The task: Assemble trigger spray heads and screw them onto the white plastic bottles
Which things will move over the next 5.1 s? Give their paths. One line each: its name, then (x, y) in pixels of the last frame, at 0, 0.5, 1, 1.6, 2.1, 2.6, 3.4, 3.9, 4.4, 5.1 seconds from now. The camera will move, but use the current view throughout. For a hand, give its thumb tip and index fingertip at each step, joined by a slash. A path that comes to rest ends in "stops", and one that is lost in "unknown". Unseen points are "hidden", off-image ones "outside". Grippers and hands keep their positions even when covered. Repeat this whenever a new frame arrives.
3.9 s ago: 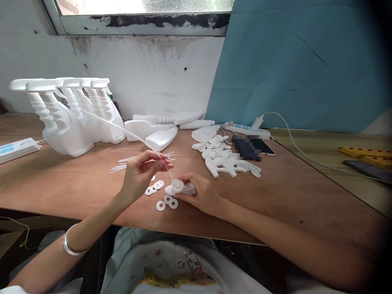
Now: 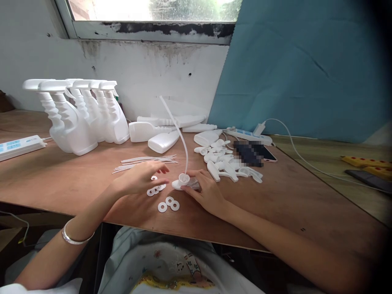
white trigger spray head: (185, 183) (184, 186) (176, 186) (180, 185) (180, 185) (179, 184) (173, 178) (167, 174) (167, 174) (152, 155)
thin white dip tube: (180, 133) (178, 135) (165, 135) (172, 134) (186, 141) (186, 132) (209, 140) (212, 136) (219, 131) hidden
white plastic bottle: (207, 137) (207, 137) (207, 137) (203, 137) (199, 136) (198, 136) (195, 129) (230, 104) (343, 23) (223, 132)
left hand: (169, 181)/(168, 175) (186, 188)/(182, 181) (175, 184)/(172, 183) (178, 187)/(176, 184) (178, 188)/(175, 179) (178, 188)/(174, 178) (177, 181)/(176, 172) (175, 176)/(177, 166) (175, 176)/(177, 166) (159, 153)/(156, 149)
right hand: (184, 186)/(185, 176) (182, 189)/(185, 177) (205, 157)/(203, 149) (198, 141)/(202, 132) (194, 140)/(193, 134) (193, 142)/(193, 139) (195, 135)/(192, 129) unknown

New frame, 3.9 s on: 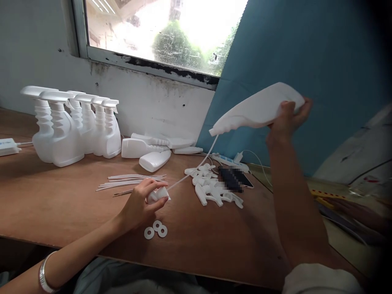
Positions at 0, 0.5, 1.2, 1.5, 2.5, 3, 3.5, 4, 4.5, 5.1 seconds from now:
white trigger spray head: (159, 194) (159, 195) (147, 174) (146, 181) (146, 178) (144, 178) stops
white plastic bottle: (217, 136) (287, 100) (212, 159) (200, 172) (199, 174) (198, 171) (196, 173) (195, 175) (196, 178) (194, 170)
left hand: (167, 197)/(169, 187) (167, 197)/(170, 187) (154, 173)/(151, 168) (152, 169)/(152, 177) (156, 176)/(152, 176) (153, 173)/(151, 176) (154, 173)/(150, 176) (156, 175)/(150, 177) (154, 173)/(149, 176) (152, 173)/(147, 176)

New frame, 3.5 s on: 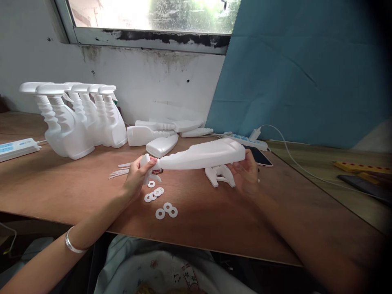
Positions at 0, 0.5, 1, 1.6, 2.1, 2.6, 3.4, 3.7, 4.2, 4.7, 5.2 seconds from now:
white trigger spray head: (148, 164) (149, 164) (147, 164) (147, 164) (147, 164) (148, 165) (145, 164) (145, 163) (145, 163) (150, 166) (152, 183)
white plastic bottle: (204, 155) (203, 157) (204, 160) (201, 152) (204, 157) (203, 165) (202, 156) (199, 157) (198, 158) (202, 157) (206, 157)
left hand: (158, 158)/(156, 162) (159, 160)/(155, 163) (157, 159)/(153, 162) (156, 158)/(152, 162) (157, 158)/(153, 162) (160, 160)/(155, 164) (156, 156)/(153, 164) (157, 156)/(151, 163) (156, 156)/(149, 163) (158, 159)/(155, 166) (156, 166)/(161, 169)
right hand: (234, 162)/(239, 156) (235, 158)/(237, 159) (240, 161)/(233, 157) (229, 163)/(231, 150) (231, 163)/(239, 163) (238, 157)/(233, 162) (228, 169)/(231, 154) (226, 169)/(228, 155) (229, 162)/(225, 159) (228, 158)/(231, 156) (236, 155)/(235, 152)

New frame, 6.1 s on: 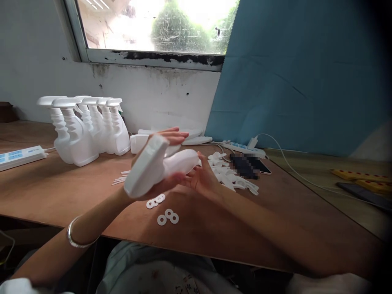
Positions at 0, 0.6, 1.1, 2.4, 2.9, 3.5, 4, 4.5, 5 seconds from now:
white trigger spray head: (147, 167) (174, 124) (176, 120) (69, 104) (77, 103) (80, 105) stops
white plastic bottle: (181, 163) (179, 164) (179, 164) (86, 146) (91, 141) (94, 144) stops
white trigger spray head: (211, 183) (211, 183) (211, 183) (211, 183) (211, 183) (209, 174) (207, 175) (188, 189) (179, 196)
white ring gasket: (159, 199) (159, 199) (159, 199) (159, 199) (159, 199) (159, 199) (160, 197) (163, 194) (175, 189)
left hand: (189, 175)/(183, 142) (197, 128)/(189, 137) (188, 128)/(186, 130) (98, 153)/(80, 145) (98, 150)/(81, 145) (135, 159)/(132, 154) (160, 198)/(156, 201) (166, 192)/(163, 195) (174, 190)/(173, 193)
right hand: (196, 152)/(184, 159) (189, 170)/(181, 173) (183, 178)/(180, 177) (180, 185)/(182, 180) (180, 186)/(181, 181) (208, 175)/(212, 174) (205, 181)/(208, 178) (190, 196)/(190, 187) (184, 202)/(181, 203)

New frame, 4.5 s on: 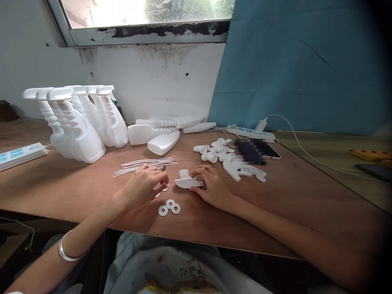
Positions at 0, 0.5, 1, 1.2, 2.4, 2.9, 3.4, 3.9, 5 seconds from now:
white trigger spray head: (188, 180) (176, 190) (178, 190) stops
white ring gasket: (163, 185) (175, 180) hidden hidden (179, 188) stops
left hand: (166, 183)/(164, 187) (173, 181)/(173, 185) (174, 193)/(177, 186) (173, 193)/(177, 187) (175, 199)/(178, 193) (175, 199)/(181, 194) (176, 201)/(180, 197) (177, 199)/(178, 193) (174, 197)/(180, 197)
right hand: (192, 186)/(192, 177) (185, 193)/(182, 194) (187, 192)/(177, 182) (185, 195)/(179, 185) (183, 200)/(181, 194) (184, 202)/(181, 196) (184, 201)/(181, 197) (183, 198)/(179, 192) (185, 198)/(180, 197)

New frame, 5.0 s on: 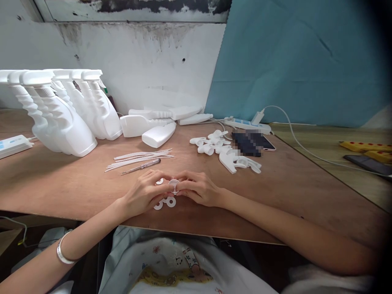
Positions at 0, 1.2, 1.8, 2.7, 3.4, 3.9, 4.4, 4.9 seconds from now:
white trigger spray head: (173, 187) (179, 180) (180, 177) (178, 178) (177, 182) stops
white ring gasket: (173, 184) (176, 177) (178, 172) (176, 175) (174, 180) hidden hidden hidden
thin white dip tube: hidden hidden (141, 156) (134, 153) (147, 123) (152, 120) (156, 122) (151, 123)
left hand: (169, 191)/(175, 191) (161, 186)/(161, 183) (125, 166)/(123, 170) (132, 161)/(132, 164) (173, 169)/(172, 166) (175, 171)/(175, 171) stops
right hand: (180, 191)/(176, 191) (180, 185)/(178, 172) (181, 181)/(177, 169) (180, 183)/(176, 169) (179, 188)/(174, 175) stops

